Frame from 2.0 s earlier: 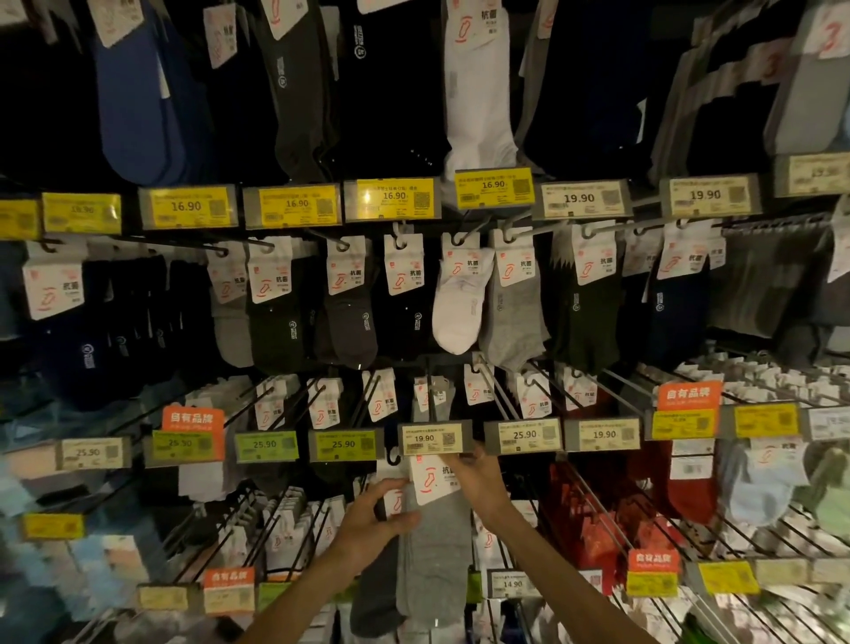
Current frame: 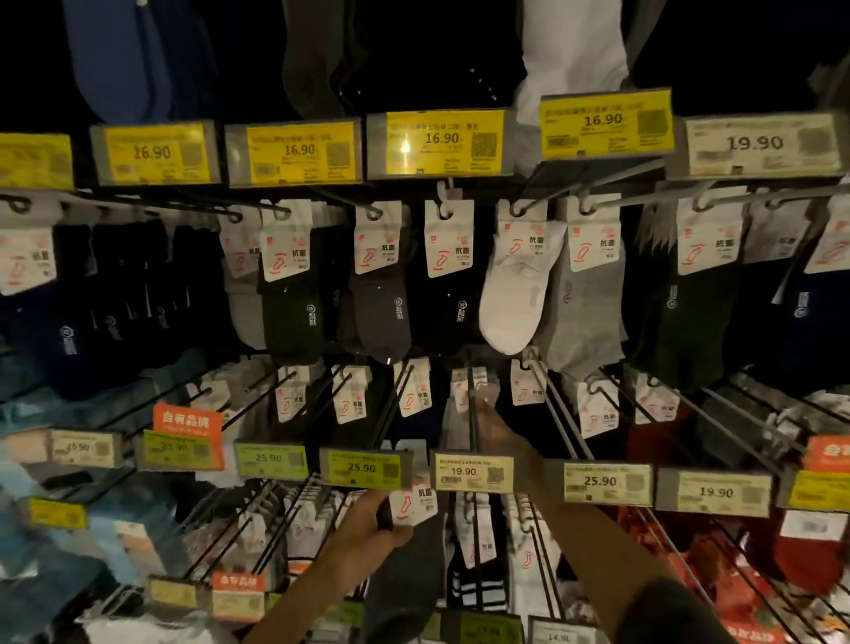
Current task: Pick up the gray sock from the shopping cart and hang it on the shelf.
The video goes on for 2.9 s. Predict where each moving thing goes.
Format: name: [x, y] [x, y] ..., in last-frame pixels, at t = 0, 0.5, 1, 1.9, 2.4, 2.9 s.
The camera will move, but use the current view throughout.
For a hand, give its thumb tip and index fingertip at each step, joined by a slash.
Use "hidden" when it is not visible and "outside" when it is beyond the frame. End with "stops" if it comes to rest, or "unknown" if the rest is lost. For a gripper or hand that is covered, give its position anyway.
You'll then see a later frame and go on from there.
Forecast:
dark gray socks with white card: [405, 568] [408, 587] outside outside outside [183, 586]
left hand: [409, 534]/[412, 494] [404, 557]/[377, 472] [400, 634]/[391, 532] outside outside [191, 548]/[192, 535]

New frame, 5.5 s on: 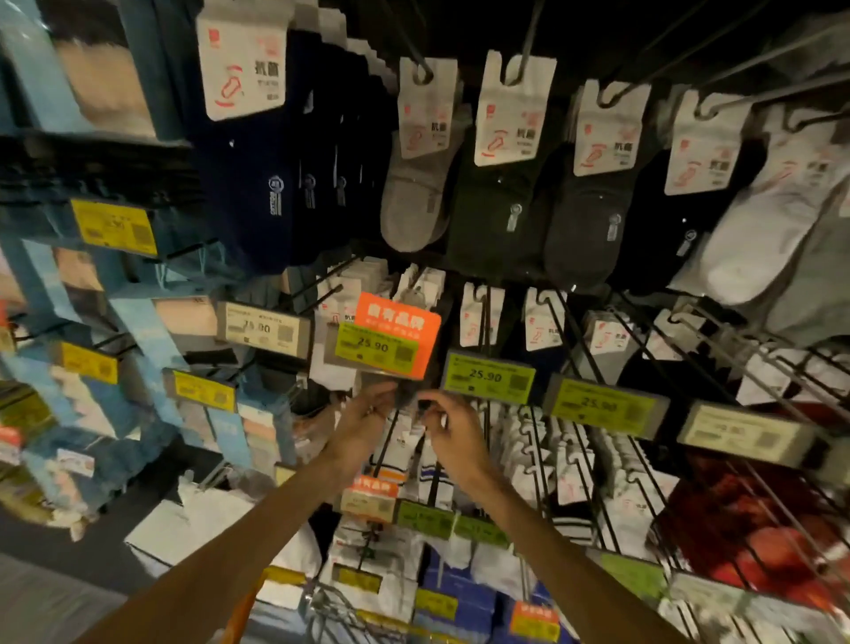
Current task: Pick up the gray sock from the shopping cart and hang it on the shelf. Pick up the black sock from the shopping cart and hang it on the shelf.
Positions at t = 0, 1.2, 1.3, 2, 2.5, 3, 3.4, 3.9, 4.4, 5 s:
right hand: [426, 409]/[415, 400] outside outside outside outside outside outside outside outside outside

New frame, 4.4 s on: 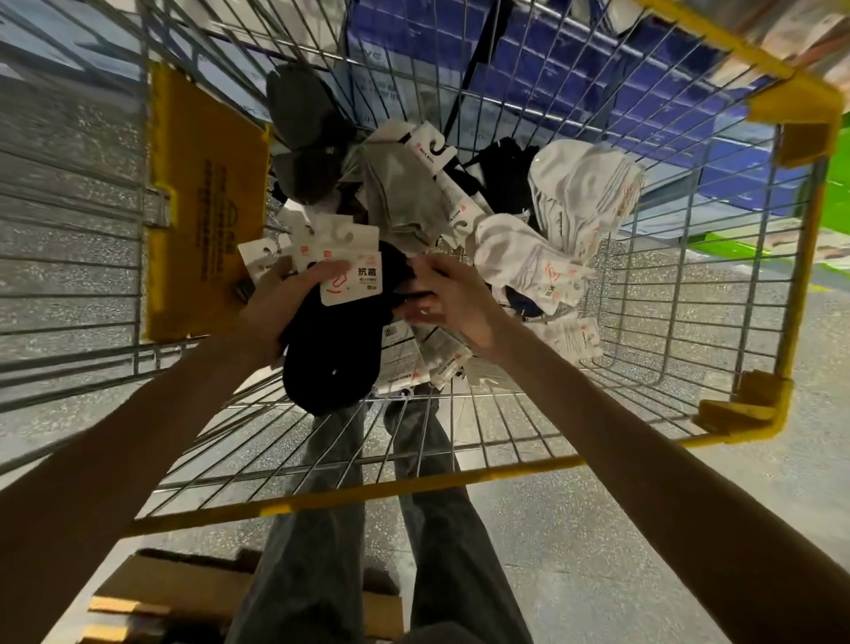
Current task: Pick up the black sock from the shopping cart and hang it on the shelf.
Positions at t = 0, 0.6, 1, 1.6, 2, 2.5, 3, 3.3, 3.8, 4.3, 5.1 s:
charcoal socks with white card: [300, 303] [305, 292] [294, 294] [285, 291] [318, 296] hidden hidden hidden hidden [373, 322] [379, 317]
black socks with white card: [337, 325] [342, 322] [333, 321] [322, 321] [346, 330] [366, 346] [371, 350] [377, 364] [391, 375] [390, 382] [402, 368]
light gray socks with white card: [401, 356] [403, 356] [398, 353] [393, 353] [403, 356] [410, 362] [411, 368] [420, 379] [430, 387] [431, 389] [436, 380]
left hand: [347, 270]/[340, 261] [351, 286]/[328, 257] [341, 282]/[319, 259] [332, 286]/[313, 265] [366, 292]/[349, 277] [395, 305]/[367, 281] [398, 304]/[368, 281] [403, 321]/[376, 296] [416, 332]/[391, 300] stops
right hand: [411, 275]/[405, 275] [414, 381]/[384, 350] [418, 377]/[373, 341] [425, 373]/[397, 332] [404, 381]/[413, 368] [411, 389]/[410, 366] [417, 386]/[412, 378] [425, 399]/[418, 387] [436, 401]/[433, 392] [432, 400]/[438, 399] [440, 397]/[442, 382]

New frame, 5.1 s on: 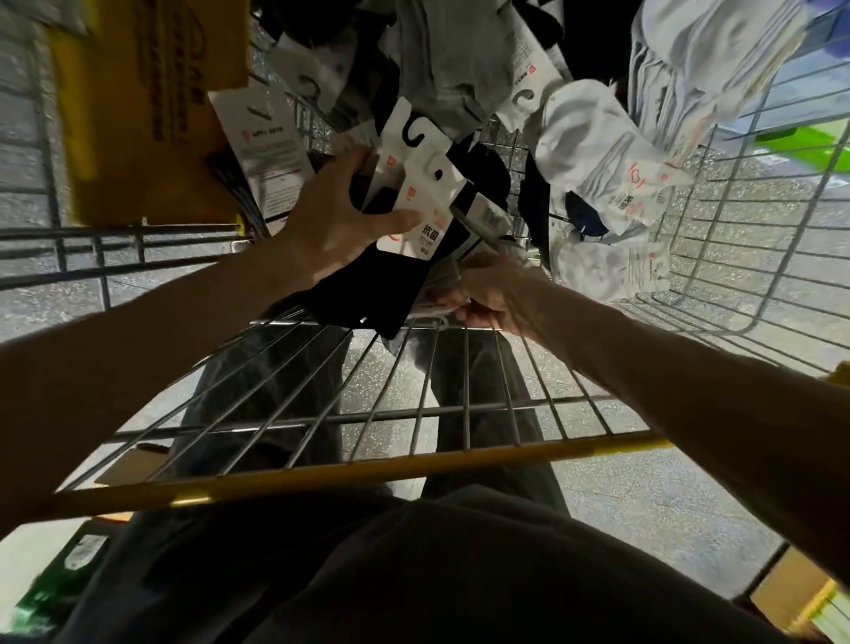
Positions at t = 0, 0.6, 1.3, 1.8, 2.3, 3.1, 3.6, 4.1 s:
charcoal socks with white card: [364, 193] [346, 177] [306, 148] [311, 132] [273, 33] hidden hidden hidden
black socks with white card: [389, 259] [374, 247] [350, 210] [355, 199] [340, 107] hidden hidden hidden
light gray socks with white card: [438, 285] [432, 277] [422, 277] [437, 251] [480, 156] hidden hidden hidden
left hand: [418, 217]/[392, 172] [405, 197]/[378, 163] [369, 154]/[343, 131] [372, 146]/[349, 114] [360, 22]/outside unknown
right hand: [442, 308]/[445, 288] [430, 289]/[438, 263] [407, 284]/[413, 263] [428, 241]/[431, 233] [510, 135]/[494, 151] unknown

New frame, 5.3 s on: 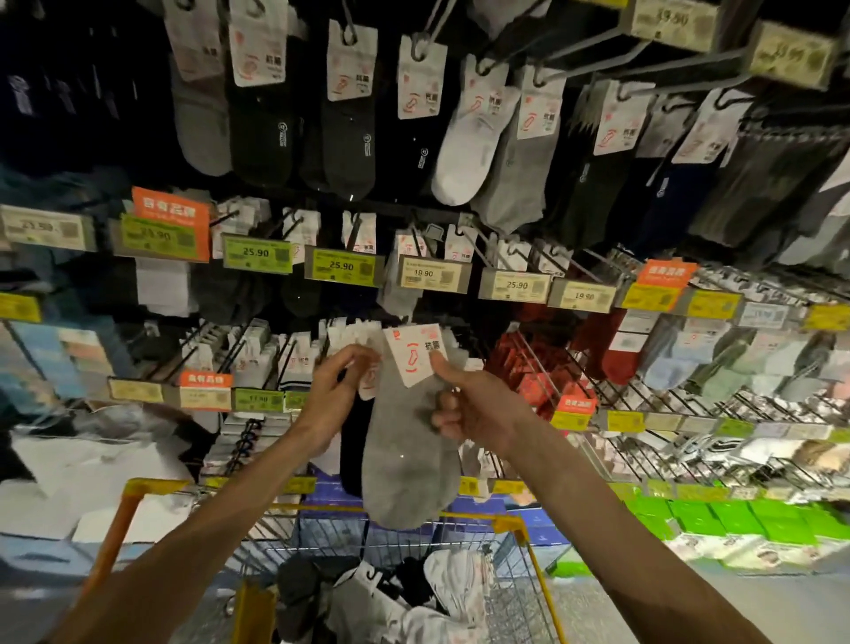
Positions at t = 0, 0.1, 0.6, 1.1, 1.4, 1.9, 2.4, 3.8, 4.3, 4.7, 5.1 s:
black socks with white card: [356, 432] [360, 441] [369, 458] [382, 448] [354, 427] [353, 418] [347, 413] [376, 398] [376, 386] [375, 376] [384, 403]
light gray socks with white card: [410, 436] [410, 435] [420, 444] [431, 441] [430, 397] [422, 348] [419, 341] [414, 320] [412, 286] [410, 265] [410, 265]
left hand: [363, 358]/[383, 362] [374, 359]/[400, 355] [417, 373]/[425, 361] [428, 366]/[437, 363] [360, 381]/[358, 377] [354, 369]/[353, 349] [350, 364]/[347, 348] [376, 353]/[371, 339] [375, 350]/[373, 333] [377, 339]/[361, 299] [395, 361]/[378, 328]
right hand: [426, 357]/[417, 381] [420, 365]/[410, 390] [443, 366]/[451, 386] [432, 345]/[430, 351] [459, 321]/[454, 323] [432, 301]/[432, 301] [428, 288]/[440, 274] [414, 300]/[406, 287] unknown

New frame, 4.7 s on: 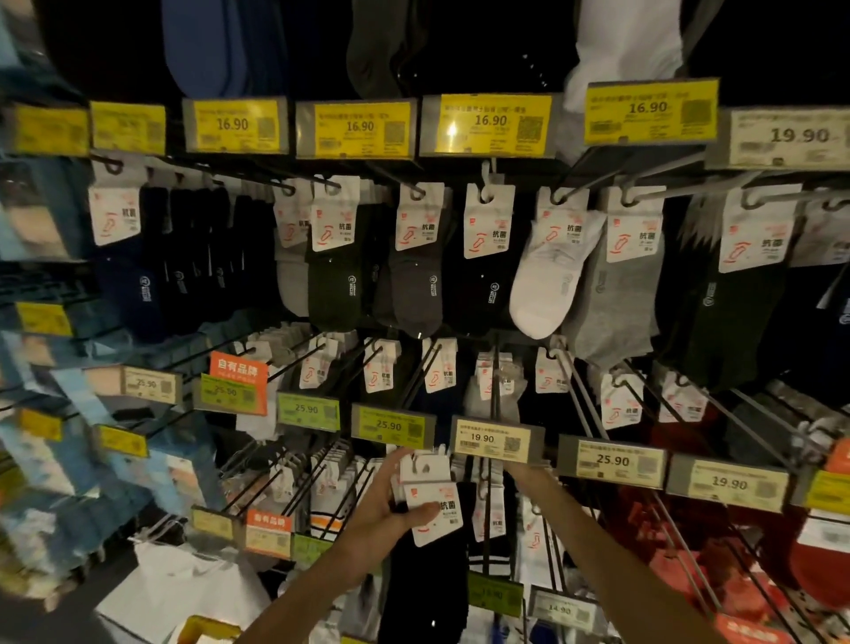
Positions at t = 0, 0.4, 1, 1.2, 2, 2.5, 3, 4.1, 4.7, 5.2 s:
charcoal socks with white card: hidden hidden [368, 638] [353, 641] [291, 609] [295, 588] [316, 581] [378, 520] [371, 540] [341, 575]
black socks with white card: [428, 564] [432, 615] outside outside [389, 548] [384, 519] [401, 479] [435, 389] [428, 393] [428, 393]
left hand: [433, 512]/[419, 456] [451, 550]/[434, 499] [415, 559]/[412, 540] [385, 566]/[388, 544] [309, 530]/[303, 467] [312, 512]/[310, 456] [330, 509]/[332, 470] [385, 469]/[373, 431] [382, 484]/[381, 461] [349, 517]/[345, 478]

